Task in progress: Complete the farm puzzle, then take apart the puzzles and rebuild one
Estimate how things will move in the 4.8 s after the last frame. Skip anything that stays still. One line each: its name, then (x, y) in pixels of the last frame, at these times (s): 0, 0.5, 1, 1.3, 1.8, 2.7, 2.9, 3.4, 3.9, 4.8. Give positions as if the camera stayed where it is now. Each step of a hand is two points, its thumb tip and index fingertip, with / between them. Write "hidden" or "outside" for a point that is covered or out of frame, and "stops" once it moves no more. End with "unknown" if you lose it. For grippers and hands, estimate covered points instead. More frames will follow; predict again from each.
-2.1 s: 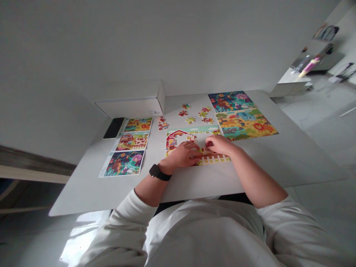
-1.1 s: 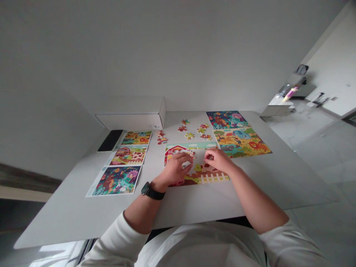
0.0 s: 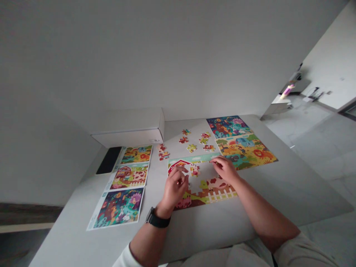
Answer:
cream puzzle piece with red-brown cow spots: (163, 149) (163, 149) (163, 149) (163, 149) (163, 149) (163, 149) (161, 149) (161, 151) (170, 143) (209, 164)
red and white striped puzzle piece: (164, 156) (164, 156) (164, 156) (164, 156) (166, 156) hidden hidden hidden (176, 147) (176, 147)
left hand: (187, 176)/(183, 184) (187, 175)/(181, 184) (181, 172)/(177, 181) (181, 172)/(176, 180) (182, 172)/(177, 181) (180, 172)/(177, 180) (180, 173)/(176, 180) (181, 172)/(177, 180) (179, 171)/(175, 179) (198, 181)/(193, 167)
right hand: (214, 163)/(210, 164) (207, 154)/(204, 153) (173, 152)/(170, 152) (167, 156)/(166, 152) (171, 158)/(168, 153) (161, 151)/(166, 146) (161, 153)/(161, 148) (164, 154)/(163, 149) (172, 146)/(172, 142) (208, 171)/(209, 159)

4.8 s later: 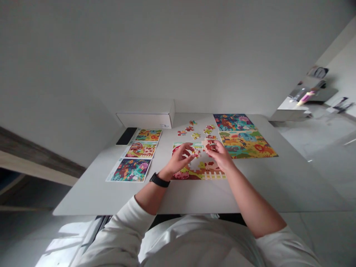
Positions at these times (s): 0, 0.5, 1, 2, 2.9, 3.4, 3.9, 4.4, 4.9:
cream puzzle piece with red-brown cow spots: (207, 145) (194, 149) (195, 151) (196, 152) (198, 153) (199, 153) (206, 152) (213, 148) (213, 153)
left hand: (196, 156)/(193, 146) (195, 155)/(191, 149) (195, 155)/(194, 149) (197, 158)/(195, 150) (195, 155)/(192, 155) (194, 154)/(191, 156) (194, 155)/(192, 156) (194, 154)/(192, 154) (196, 159)/(196, 157)
right hand: (205, 151)/(208, 143) (197, 156)/(200, 146) (198, 155)/(199, 150) (200, 153)/(201, 148) (201, 153)/(201, 153) (203, 153)/(203, 154) (208, 150)/(209, 150) (216, 146)/(217, 146) (215, 152)/(216, 151)

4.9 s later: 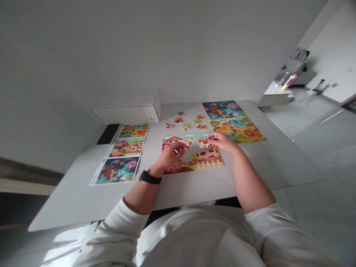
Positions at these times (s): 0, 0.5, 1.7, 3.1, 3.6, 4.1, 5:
left hand: (187, 150)/(186, 149) (189, 155)/(193, 152) (204, 158)/(206, 152) (205, 164)/(203, 153) (198, 150)/(197, 144) (166, 140)/(167, 138) (164, 140)/(164, 140)
right hand: (205, 142)/(207, 140) (207, 145)/(206, 144) (209, 145)/(207, 143) (208, 146)/(206, 145) (209, 146)/(206, 144) (208, 148)/(205, 148) (207, 143)/(205, 144)

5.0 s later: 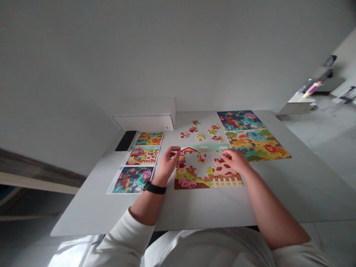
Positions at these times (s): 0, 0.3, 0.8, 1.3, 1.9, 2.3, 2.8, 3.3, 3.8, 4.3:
yellow-green puzzle piece: (200, 137) (200, 137) (200, 137) (200, 137) (201, 137) (202, 136) (212, 142) (211, 154) (208, 154) (208, 154)
left hand: (181, 152)/(180, 151) (182, 152)/(181, 152) (177, 150)/(176, 150) (176, 150)/(175, 149) (177, 150)/(177, 149) (177, 150)/(177, 149) (181, 151)/(180, 149) (205, 156)/(202, 150) (206, 159)/(201, 152) (204, 158)/(200, 153)
right hand: (223, 156)/(221, 157) (226, 153)/(224, 153) (225, 148)/(223, 146) (209, 136)/(206, 134) (204, 141)/(201, 137) (205, 138)/(203, 134) (213, 145)/(214, 139) (213, 156)/(213, 149) (210, 158)/(210, 150) (209, 160)/(209, 152)

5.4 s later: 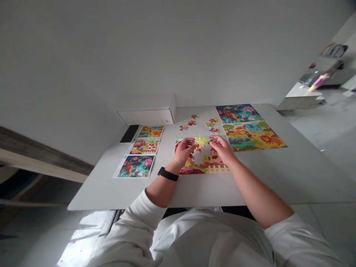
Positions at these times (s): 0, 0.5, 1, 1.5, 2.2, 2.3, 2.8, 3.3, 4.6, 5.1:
yellow-green puzzle piece: (201, 141) (200, 140) (200, 140) (204, 144) (221, 136) (220, 136) (214, 141) (205, 144) stops
left hand: (198, 145)/(194, 141) (198, 144)/(193, 141) (198, 144)/(193, 141) (202, 147)/(198, 143) (197, 148)/(197, 144) (197, 150)/(199, 146) (198, 156)/(202, 152) (197, 154)/(198, 150) (204, 159)/(206, 152) (203, 160)/(207, 152)
right hand: (209, 142)/(209, 138) (222, 133)/(222, 132) (219, 135)/(220, 133) (207, 145)/(208, 143) (223, 135)/(224, 133) (222, 136)/(222, 134) (218, 141)/(215, 141) (208, 148)/(207, 145) (207, 148)/(202, 147) (211, 147)/(208, 148)

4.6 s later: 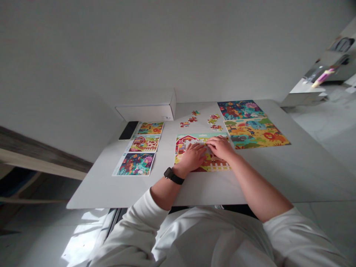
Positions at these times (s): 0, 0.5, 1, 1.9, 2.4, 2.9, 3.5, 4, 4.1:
red, cream and yellow puzzle piece: hidden hidden (196, 147) (197, 147) (204, 144) (221, 130) (211, 137) (194, 136) (192, 135)
left hand: (205, 156)/(208, 150) (205, 157)/(208, 150) (194, 149)/(195, 144) (196, 150)/(196, 141) (201, 148)/(200, 142) (193, 136)/(190, 132) (196, 138)/(193, 136) (194, 137)/(189, 135) (192, 136)/(187, 135)
right hand: (209, 145)/(204, 145) (213, 145)/(209, 146) (209, 147)/(206, 147) (217, 139)/(213, 138) (206, 143)/(207, 146) (222, 131)/(224, 135) (214, 138)/(215, 140) (214, 138)/(214, 136) (217, 136)/(217, 134)

